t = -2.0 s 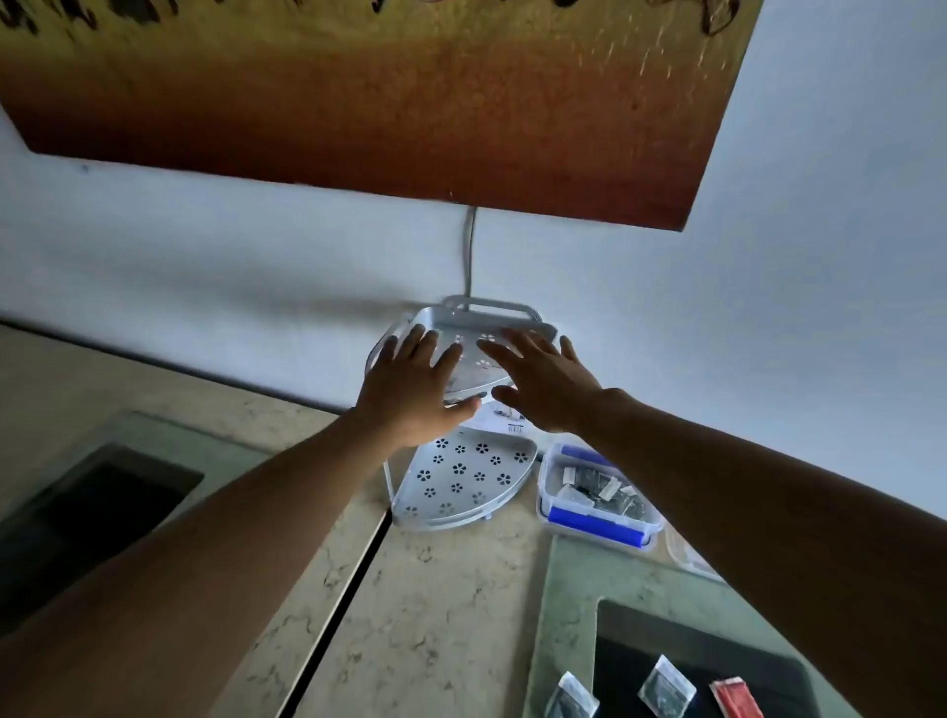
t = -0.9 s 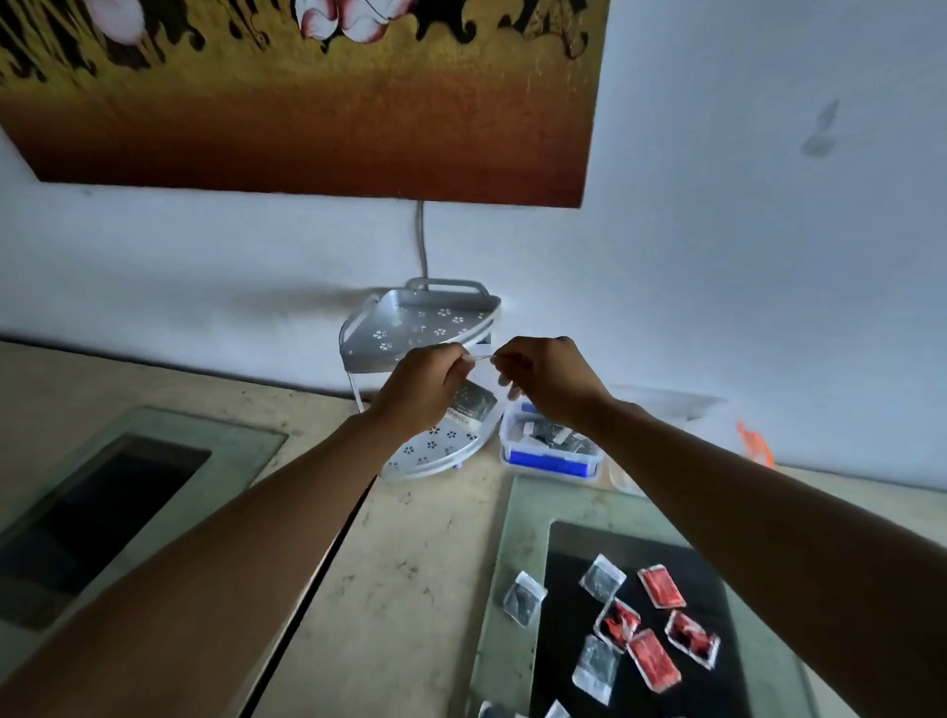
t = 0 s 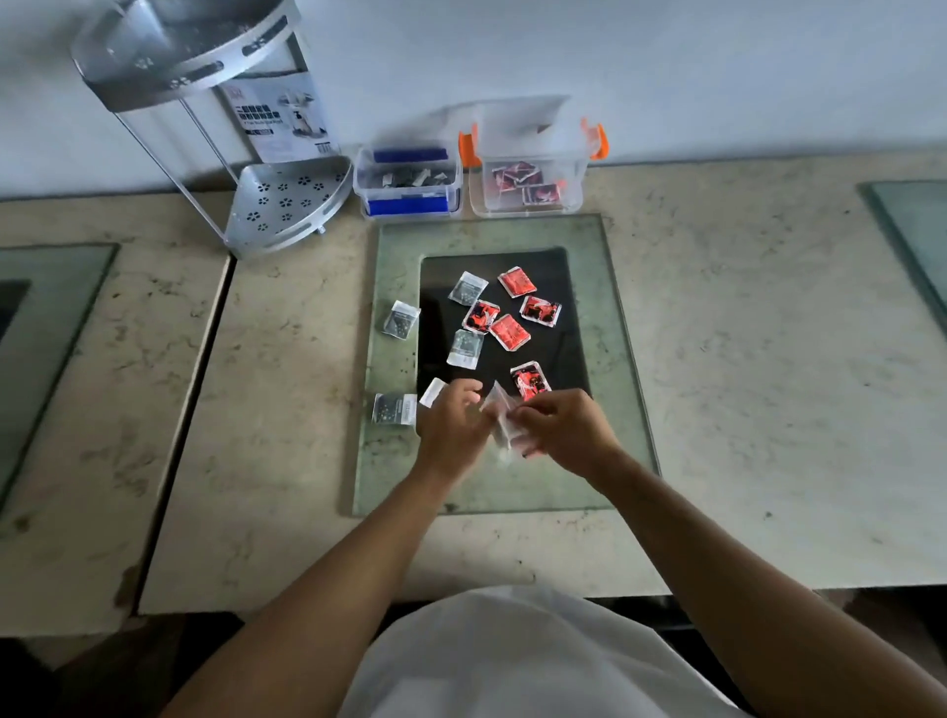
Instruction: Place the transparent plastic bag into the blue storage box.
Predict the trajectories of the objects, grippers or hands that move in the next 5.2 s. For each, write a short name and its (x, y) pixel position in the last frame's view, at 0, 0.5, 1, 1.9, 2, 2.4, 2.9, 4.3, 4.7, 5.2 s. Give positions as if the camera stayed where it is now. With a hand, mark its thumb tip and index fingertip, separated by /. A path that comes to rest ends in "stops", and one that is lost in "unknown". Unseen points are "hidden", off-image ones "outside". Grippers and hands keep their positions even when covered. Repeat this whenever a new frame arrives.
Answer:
transparent zip plastic bag: (505, 419) (508, 462) (506, 467) (505, 467) (507, 465) (506, 465) (506, 467) (480, 388) (435, 317) (410, 210)
left hand: (505, 404)/(485, 398) (511, 451)/(506, 462) (508, 447)/(501, 458) (509, 453)/(503, 460) (507, 453)/(502, 459) (506, 460)/(503, 467) (499, 458)/(497, 481) (501, 415)/(468, 400) (429, 315)/(434, 342) (400, 233)/(401, 232)
right hand: (516, 416)/(512, 426) (511, 459)/(512, 470) (503, 454)/(502, 460) (502, 458)/(504, 458) (505, 459)/(504, 458) (507, 462)/(508, 468) (520, 455)/(520, 461) (520, 379)/(509, 388) (457, 342)/(447, 349) (431, 230)/(423, 230)

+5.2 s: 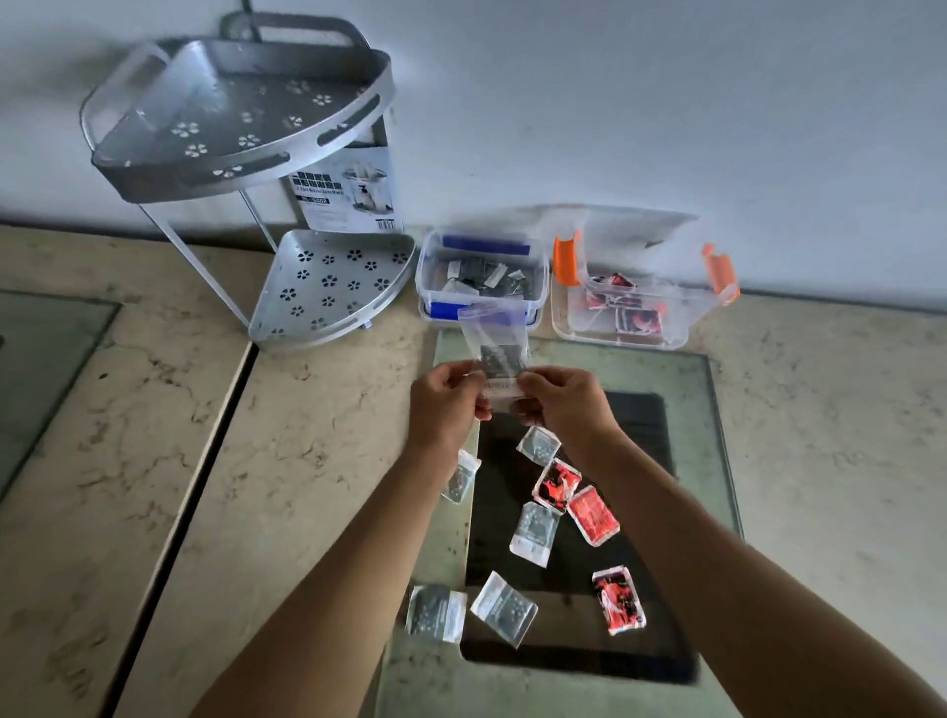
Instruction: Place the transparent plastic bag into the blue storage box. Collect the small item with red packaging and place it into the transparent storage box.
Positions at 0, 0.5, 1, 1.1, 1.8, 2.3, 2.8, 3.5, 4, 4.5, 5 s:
transparent zip plastic bag: (497, 348) (484, 255) (474, 252) (473, 248) (472, 262) (551, 502) outside outside outside outside outside
left hand: (479, 376)/(479, 369) (467, 284)/(470, 286) (454, 248)/(460, 244) (452, 238)/(459, 234) (460, 294)/(458, 295) (521, 487)/(518, 476) (691, 663)/(694, 667) outside outside (549, 665)/(565, 669) (527, 617)/(538, 620)
right hand: (521, 379)/(512, 382) (508, 284)/(502, 298) (505, 251)/(496, 276) (507, 240)/(493, 262) (506, 307)/(502, 314) (564, 476)/(564, 492) (763, 708)/(750, 697) outside outside (650, 676)/(650, 669) (617, 621)/(623, 618)

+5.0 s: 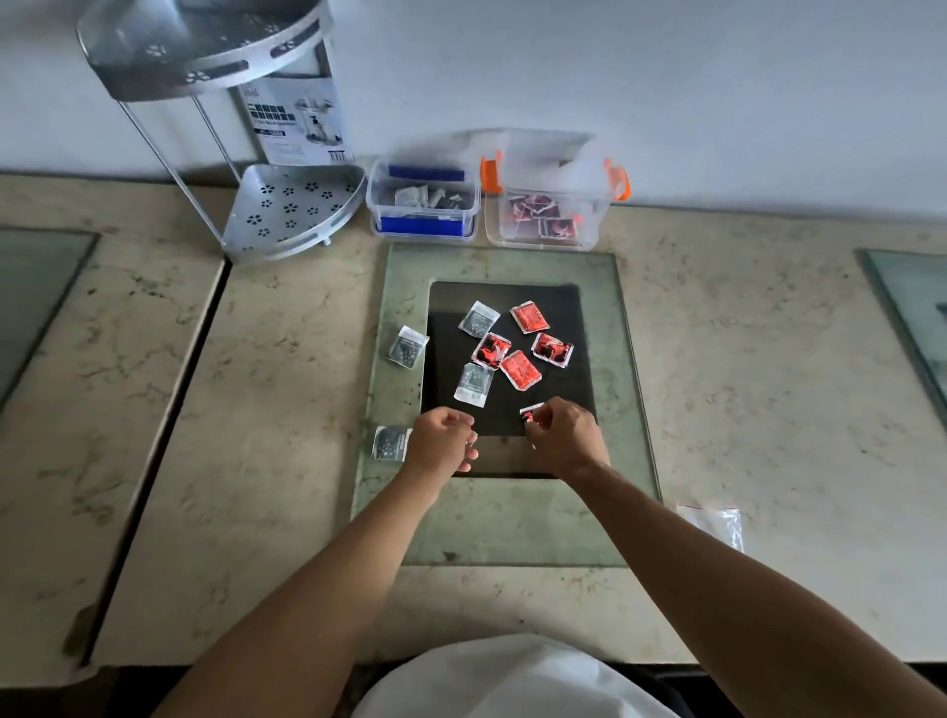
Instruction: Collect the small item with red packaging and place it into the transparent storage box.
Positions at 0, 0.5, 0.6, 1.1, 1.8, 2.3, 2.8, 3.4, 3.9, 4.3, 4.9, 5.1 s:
red and black packet: (530, 415) (535, 426) (535, 426) (525, 412) (491, 400) (517, 389) (498, 385) (464, 377) hidden hidden hidden hidden
red packet: (519, 370) (519, 370) (519, 370) (519, 370) (516, 370) (513, 372) (495, 375) hidden hidden hidden hidden hidden
red and black packet: (552, 349) (552, 349) (552, 349) (552, 349) (552, 349) (552, 349) (531, 353) (460, 365) hidden hidden hidden hidden
red packet: (530, 317) (530, 317) (530, 317) (530, 317) (530, 317) (530, 317) (530, 317) (530, 317) (530, 317) (523, 317) (503, 327) (499, 322)
left hand: (464, 425)/(472, 426) (496, 410)/(505, 409) (497, 410)/(505, 409) (519, 398)/(512, 407) (500, 373)/(504, 378) (516, 352)/(520, 359) (490, 358)/(498, 358) (463, 348)/(462, 348) (512, 325)/(509, 332) (495, 321)/(496, 321) (510, 321)/(504, 320) (507, 309)/(506, 306)
right hand: (532, 424)/(538, 424) (537, 415)/(560, 412) (535, 416)/(558, 410) (530, 402)/(533, 414) (515, 364)/(533, 366) (532, 356)/(529, 356) (529, 341)/(542, 347) (489, 356)/(502, 341) (516, 317)/(509, 317) (521, 324)/(538, 311) (522, 316)/(509, 323) (517, 307)/(513, 308)

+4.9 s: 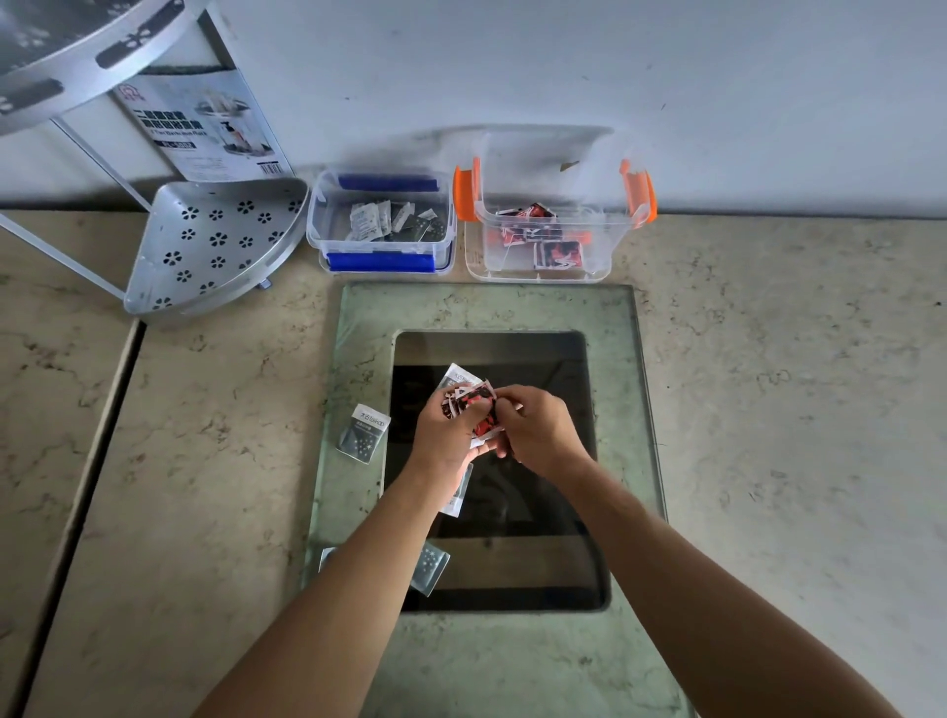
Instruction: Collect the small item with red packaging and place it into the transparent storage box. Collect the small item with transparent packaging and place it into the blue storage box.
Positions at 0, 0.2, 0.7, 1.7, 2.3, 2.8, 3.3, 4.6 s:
red packet: (482, 410) (477, 403) (538, 191) (547, 203) hidden hidden hidden hidden
small clear packet: (363, 432) (363, 432) (363, 432) (363, 432) (363, 432) (372, 420) (360, 429) (356, 538)
small clear packet: (456, 376) (456, 376) (456, 376) (456, 376) (456, 376) (447, 390) (434, 424) (362, 534)
small clear packet: (456, 496) (456, 496) (456, 496) (456, 496) (456, 496) (456, 496) (456, 496) (445, 480)
left hand: (490, 406)/(484, 396) (486, 391)/(487, 380) (530, 175)/(532, 179) (543, 160)/(544, 165) (433, 349)/(439, 354) (372, 432)/(364, 414) (368, 442)/(352, 440) (373, 504)/(373, 500)
right hand: (506, 400)/(489, 408) (499, 389)/(495, 383) (558, 194)/(549, 196) (581, 170)/(569, 173) (495, 357)/(493, 338) (444, 408)/(466, 371) (435, 431)/(447, 419) (433, 505)/(450, 464)

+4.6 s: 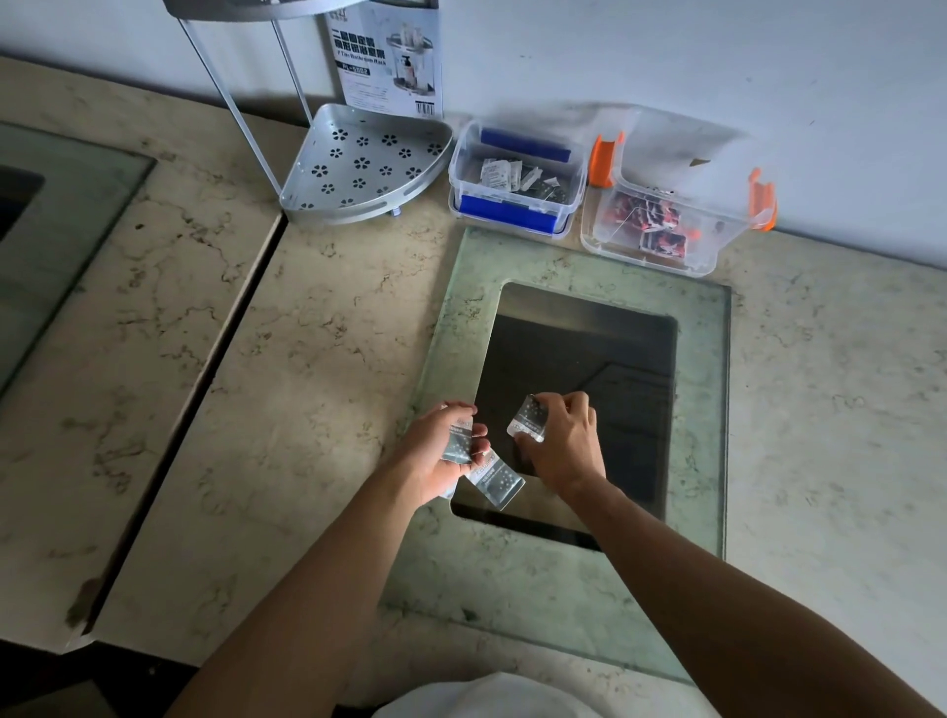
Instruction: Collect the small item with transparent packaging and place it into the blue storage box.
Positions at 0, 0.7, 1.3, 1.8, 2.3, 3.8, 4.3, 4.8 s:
small clear packet: (528, 419) (541, 445) (437, 507) hidden hidden hidden hidden hidden
small clear packet: (496, 480) (496, 480) (490, 468) (426, 485) (368, 509) hidden hidden hidden
small clear packet: hidden hidden hidden hidden (418, 467) (504, 196) (517, 175) (525, 172)
left hand: (474, 418)/(475, 415) (482, 425)/(478, 429) (439, 481)/(444, 483) (411, 469)/(421, 469) (375, 478)/(375, 469) (489, 195)/(485, 186) (514, 173)/(507, 156) (515, 187)/(500, 165)
right hand: (520, 435)/(539, 405) (531, 445)/(555, 438) (493, 478)/(509, 458) (434, 485)/(440, 493) (404, 478)/(458, 451) (518, 190)/(514, 178) (527, 167)/(534, 152) (548, 202)/(558, 174)

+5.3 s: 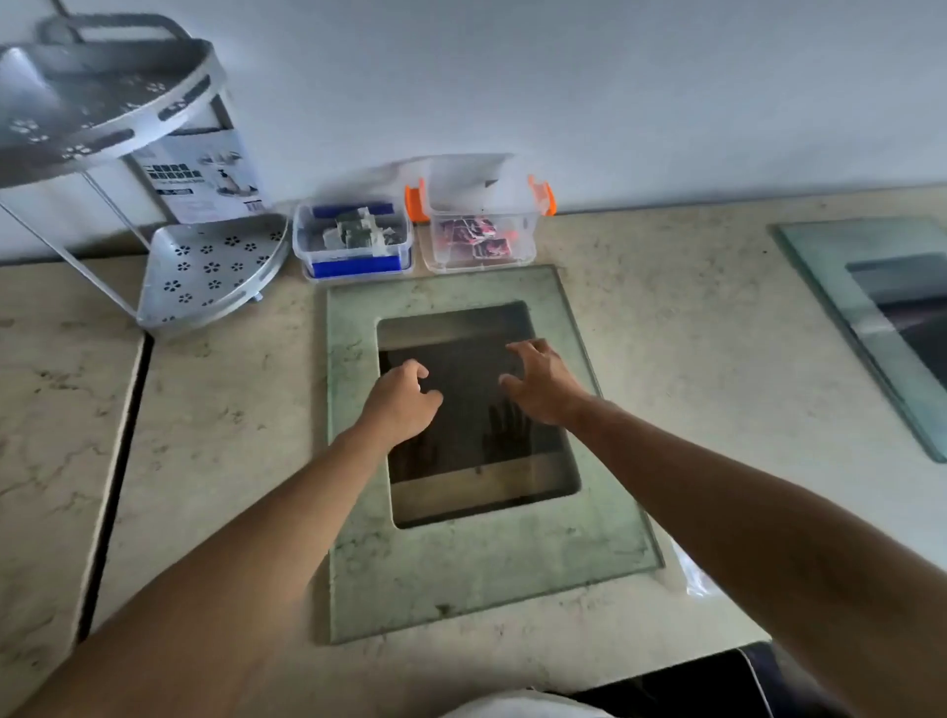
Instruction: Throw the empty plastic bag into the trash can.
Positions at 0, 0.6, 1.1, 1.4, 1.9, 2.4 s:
transparent zip plastic bag: (695, 574) (695, 574) (730, 587) (823, 631) outside outside
left hand: (437, 393)/(425, 375) (677, 524)/(663, 501) (715, 565)/(691, 529) (799, 605)/(787, 597) outside (702, 698)/(703, 693)
right hand: (500, 378)/(510, 346) (724, 563)/(740, 544) (750, 604)/(747, 598) (824, 641)/(832, 636) outside outside

